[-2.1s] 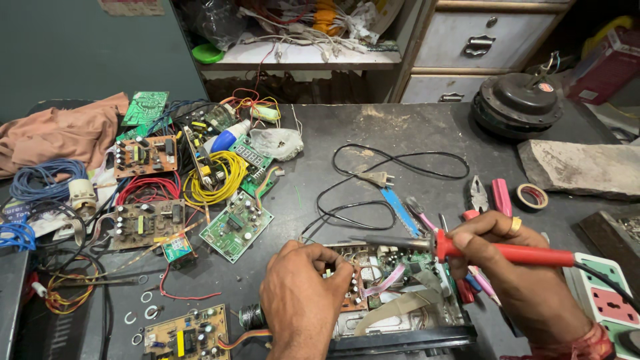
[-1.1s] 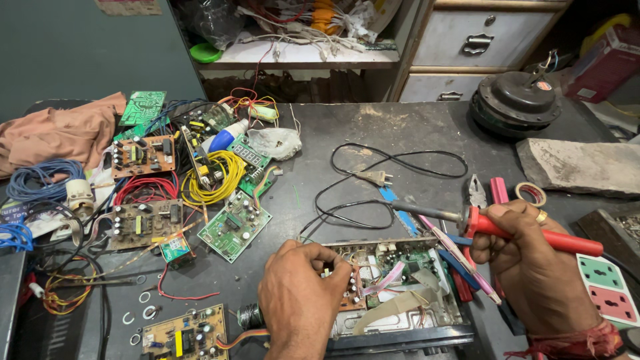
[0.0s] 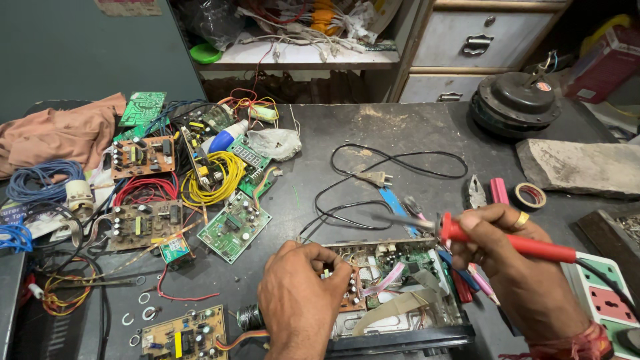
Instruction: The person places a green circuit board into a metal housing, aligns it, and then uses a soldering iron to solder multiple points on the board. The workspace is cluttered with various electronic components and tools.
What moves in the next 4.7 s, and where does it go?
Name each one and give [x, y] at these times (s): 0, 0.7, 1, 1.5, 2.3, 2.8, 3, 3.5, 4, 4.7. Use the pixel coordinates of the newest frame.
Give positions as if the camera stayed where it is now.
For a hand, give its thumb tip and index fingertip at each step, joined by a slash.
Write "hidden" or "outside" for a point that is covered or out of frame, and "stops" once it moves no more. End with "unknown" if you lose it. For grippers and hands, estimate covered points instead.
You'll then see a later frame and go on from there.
red-handled soldering iron: [453, 229] [401, 242] [419, 261] [427, 265] [422, 264] stops
right hand: [471, 220]/[463, 226] [404, 267]/[403, 243] [436, 268]/[430, 252] [450, 272]/[437, 257] [442, 268]/[436, 255] [443, 267]/[436, 256] [443, 268]/[436, 260] stops

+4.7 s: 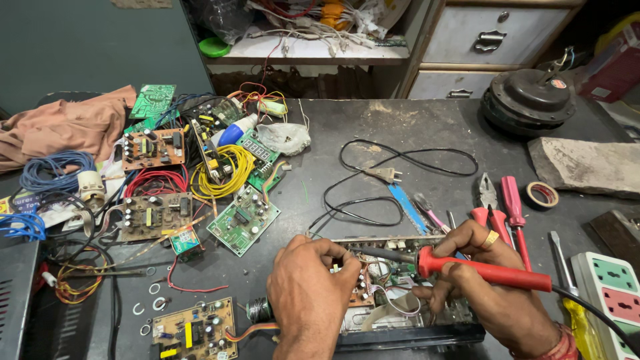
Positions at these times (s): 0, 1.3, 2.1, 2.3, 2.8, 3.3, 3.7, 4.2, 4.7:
red-handled soldering iron: [431, 263] [433, 263] [435, 261] [433, 262] [431, 265] [434, 261] [437, 261] [447, 256] [486, 228]
right hand: [449, 266]/[441, 257] [452, 266]/[445, 257] [453, 266]/[447, 257] [451, 265]/[445, 257] [452, 271]/[447, 262] [452, 267]/[448, 258] [456, 267]/[450, 256] [472, 261]/[458, 246] [516, 235]/[504, 220]

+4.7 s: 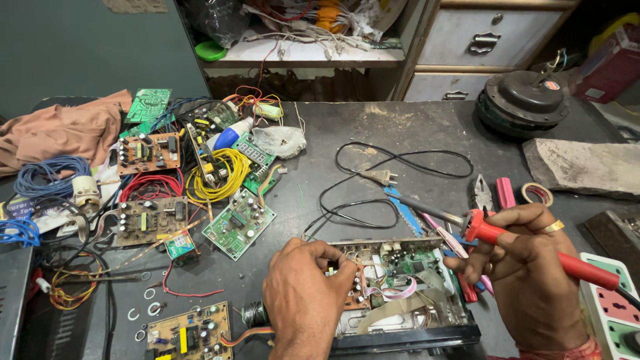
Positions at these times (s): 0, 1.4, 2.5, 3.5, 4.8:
red-handled soldering iron: [480, 229] [426, 267] [425, 265] stops
right hand: [510, 236]/[497, 221] [448, 268]/[439, 262] [444, 267]/[438, 260] [449, 265]/[440, 258] [449, 263]/[439, 256]

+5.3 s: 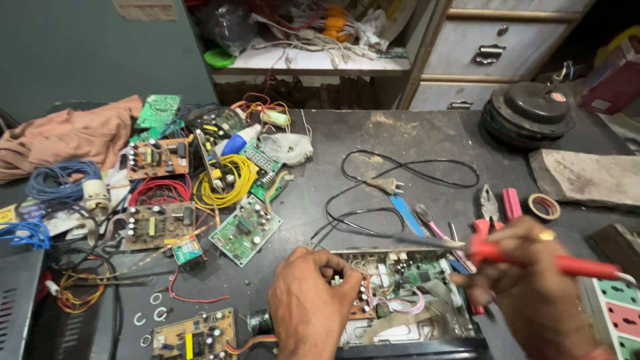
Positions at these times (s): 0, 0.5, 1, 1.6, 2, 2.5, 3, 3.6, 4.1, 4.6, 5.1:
red-handled soldering iron: [484, 250] [514, 237] [507, 235] [473, 260] [444, 266] [432, 269] [430, 270] [429, 272] [434, 269] [430, 272] [428, 273]
right hand: [505, 247]/[490, 249] [528, 227]/[511, 239] [522, 222]/[508, 239] [489, 243]/[486, 252] [455, 257]/[455, 263] [441, 263]/[445, 268] [441, 266]/[443, 267] [436, 271]/[439, 271] [445, 271]/[444, 272] [444, 272]/[442, 271] [438, 270]/[441, 271]

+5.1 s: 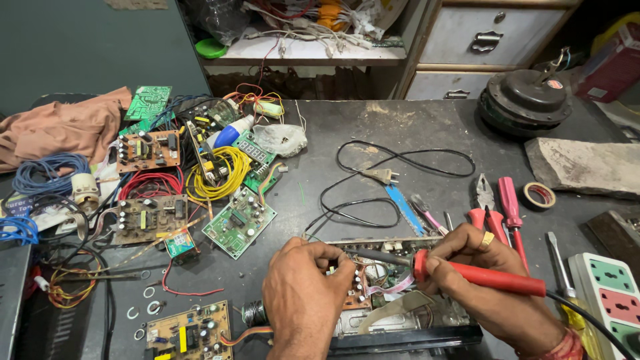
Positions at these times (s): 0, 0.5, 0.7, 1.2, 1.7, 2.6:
red-handled soldering iron: [425, 266] [429, 264] [430, 263] [426, 266] [426, 266] [517, 219]
right hand: [435, 263]/[437, 264] [442, 262]/[441, 263] [441, 263]/[441, 263] [438, 264]/[439, 264] [436, 265]/[439, 265] [545, 212]/[537, 213]

